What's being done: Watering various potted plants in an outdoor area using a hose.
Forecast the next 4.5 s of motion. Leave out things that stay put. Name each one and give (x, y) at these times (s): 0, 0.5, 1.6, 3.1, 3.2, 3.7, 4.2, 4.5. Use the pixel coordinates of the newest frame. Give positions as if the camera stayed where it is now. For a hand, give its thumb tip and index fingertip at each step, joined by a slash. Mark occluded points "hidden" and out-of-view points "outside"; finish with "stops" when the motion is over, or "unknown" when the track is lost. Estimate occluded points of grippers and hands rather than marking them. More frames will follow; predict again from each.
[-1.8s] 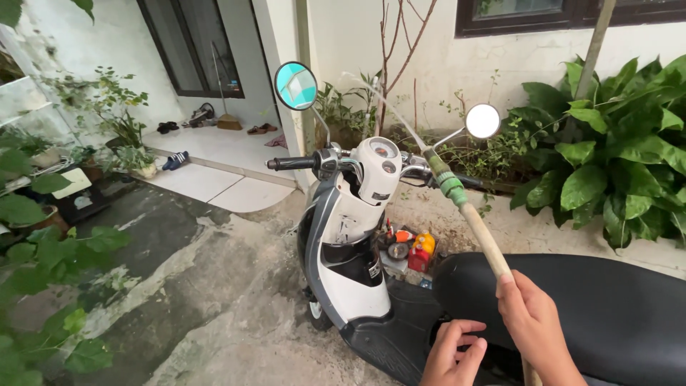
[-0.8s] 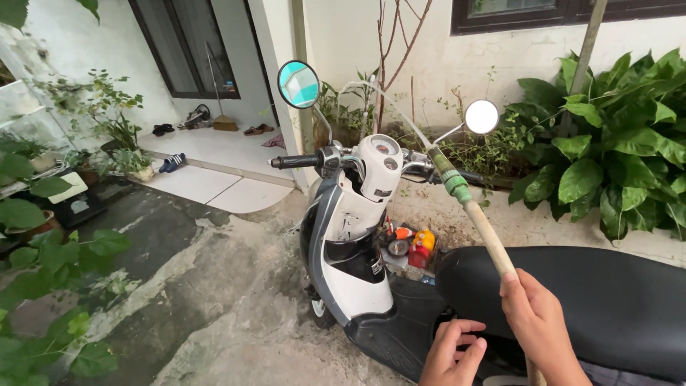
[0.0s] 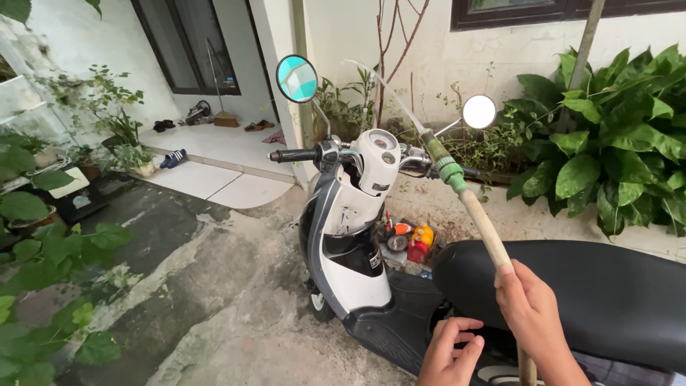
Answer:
beige garden hose with green nozzle: (474, 207) (488, 212) (615, 245) hidden hidden hidden outside outside
left hand: (480, 341)/(477, 325) (486, 344)/(482, 328) (523, 368)/(520, 355) outside outside outside outside outside
right hand: (506, 268)/(498, 288) (520, 272)/(511, 292) (639, 324)/(621, 343) unknown

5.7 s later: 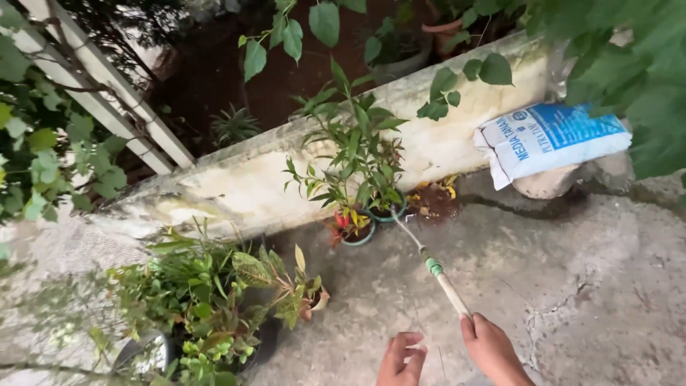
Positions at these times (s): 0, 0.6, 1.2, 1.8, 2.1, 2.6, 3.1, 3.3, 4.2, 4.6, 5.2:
beige garden hose with green nozzle: (447, 286) (415, 302) (421, 296) (434, 288) (439, 280) (423, 272) (428, 267) (435, 259) (447, 232) stops
left hand: (425, 349)/(420, 337) (398, 335)/(398, 324) (405, 324)/(410, 327) (433, 313)/(440, 317) (432, 303)/(440, 313) (422, 276)/(425, 284) (429, 271)/(435, 280) (434, 275)/(438, 285) (453, 256)/(468, 262) (454, 254)/(468, 263) (449, 257)/(459, 263)
right hand: (464, 317)/(471, 326) (418, 338)/(423, 344) (424, 336)/(432, 345) (445, 324)/(449, 330) (448, 317)/(452, 321) (430, 303)/(436, 308) (440, 295)/(444, 302) (448, 284)/(453, 292) (464, 255)/(466, 267) (464, 259)/(467, 270) (464, 262)/(468, 274)

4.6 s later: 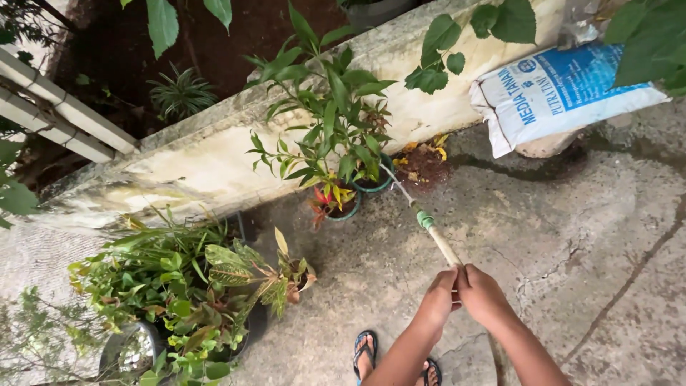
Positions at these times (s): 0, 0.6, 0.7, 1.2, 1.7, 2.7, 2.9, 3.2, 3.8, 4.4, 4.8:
beige garden hose with green nozzle: (439, 239) (439, 243) (439, 242) (430, 252) (406, 256) (395, 261) stops
left hand: (449, 269)/(463, 274) (443, 273)/(454, 275) (444, 273)/(453, 276) (438, 275)/(446, 277) (422, 274)/(428, 281) (405, 274)/(419, 281) (403, 275)/(416, 282) (401, 274)/(416, 282) (404, 276)/(417, 285) (400, 278)/(411, 284) (400, 277)/(411, 286)
right hand: (459, 269)/(461, 278) (458, 271)/(462, 281) (459, 272)/(463, 283) (452, 281)/(457, 289) (431, 287)/(435, 296) (416, 290)/(422, 296) (414, 292)/(419, 298) (412, 291)/(417, 298) (412, 293)/(416, 299) (409, 294)/(413, 293) (409, 295)/(412, 294)

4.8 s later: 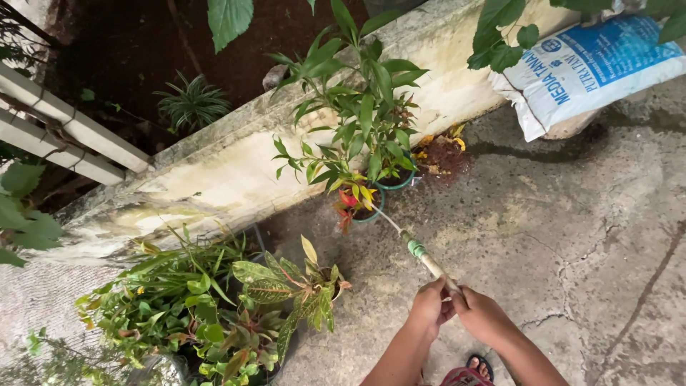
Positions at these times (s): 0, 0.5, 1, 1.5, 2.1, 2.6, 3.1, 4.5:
beige garden hose with green nozzle: (430, 263) (429, 262) (426, 264) (427, 272) (426, 275) (436, 281) (440, 295) (357, 345)
left hand: (440, 275)/(453, 283) (439, 275)/(453, 281) (439, 281)/(450, 289) (440, 289)/(453, 297) (440, 292)/(453, 299) (451, 303)/(465, 309) (450, 333)/(467, 336) (333, 375)/(350, 371)
right hand: (453, 292)/(454, 291) (451, 291)/(454, 295) (446, 290)/(447, 292) (446, 299)/(447, 299) (448, 305)/(450, 308) (461, 315)/(461, 315) (464, 333)/(466, 340) (370, 373)/(382, 380)

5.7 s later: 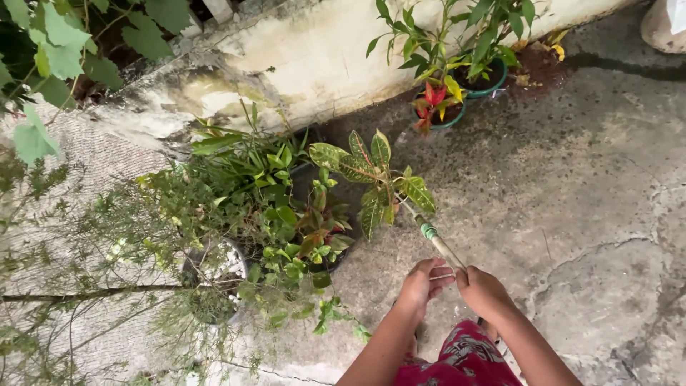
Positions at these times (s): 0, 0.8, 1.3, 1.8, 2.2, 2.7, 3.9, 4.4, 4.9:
beige garden hose with green nozzle: (442, 248) (446, 247) (448, 248) (447, 244) (450, 243) (450, 244) (406, 216) (391, 213) (391, 205)
left hand: (432, 261)/(445, 262) (429, 262)/(441, 262) (427, 262)/(439, 262) (425, 263)/(437, 262) (428, 262)/(441, 261) (430, 262)/(441, 261) (410, 252)/(431, 251) (411, 250)/(427, 245) (399, 236)/(423, 235)
right hand: (458, 271)/(466, 278) (460, 271)/(470, 279) (463, 272)/(472, 280) (464, 269)/(473, 278) (467, 268)/(477, 277) (466, 269)/(476, 277) (440, 244)/(452, 255) (426, 238)/(439, 242) (427, 232)/(440, 237)

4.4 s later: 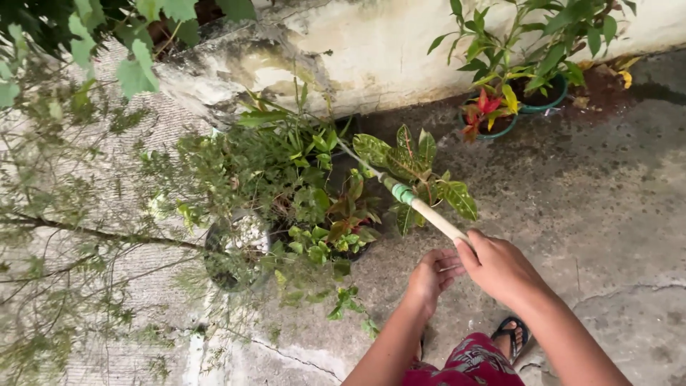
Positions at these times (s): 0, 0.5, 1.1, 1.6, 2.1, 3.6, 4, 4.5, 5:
beige garden hose with green nozzle: (428, 212) (429, 205) (439, 203) (432, 193) (378, 195) (384, 196) (386, 197) (397, 197) (388, 200)
left hand: (437, 253)/(453, 252) (427, 238)/(451, 241) (438, 237)/(457, 237) (440, 213)/(461, 216) (394, 209)/(411, 213) (393, 209)/(411, 213) (395, 209)/(413, 214) (404, 209)/(421, 216) (398, 212)/(415, 217)
right hand: (460, 242)/(471, 249) (463, 238)/(473, 245) (472, 235)/(480, 238) (460, 225)/(469, 229) (404, 221)/(411, 217) (406, 222)/(414, 219) (408, 223)/(417, 219) (416, 227)/(426, 222) (412, 228)/(420, 224)

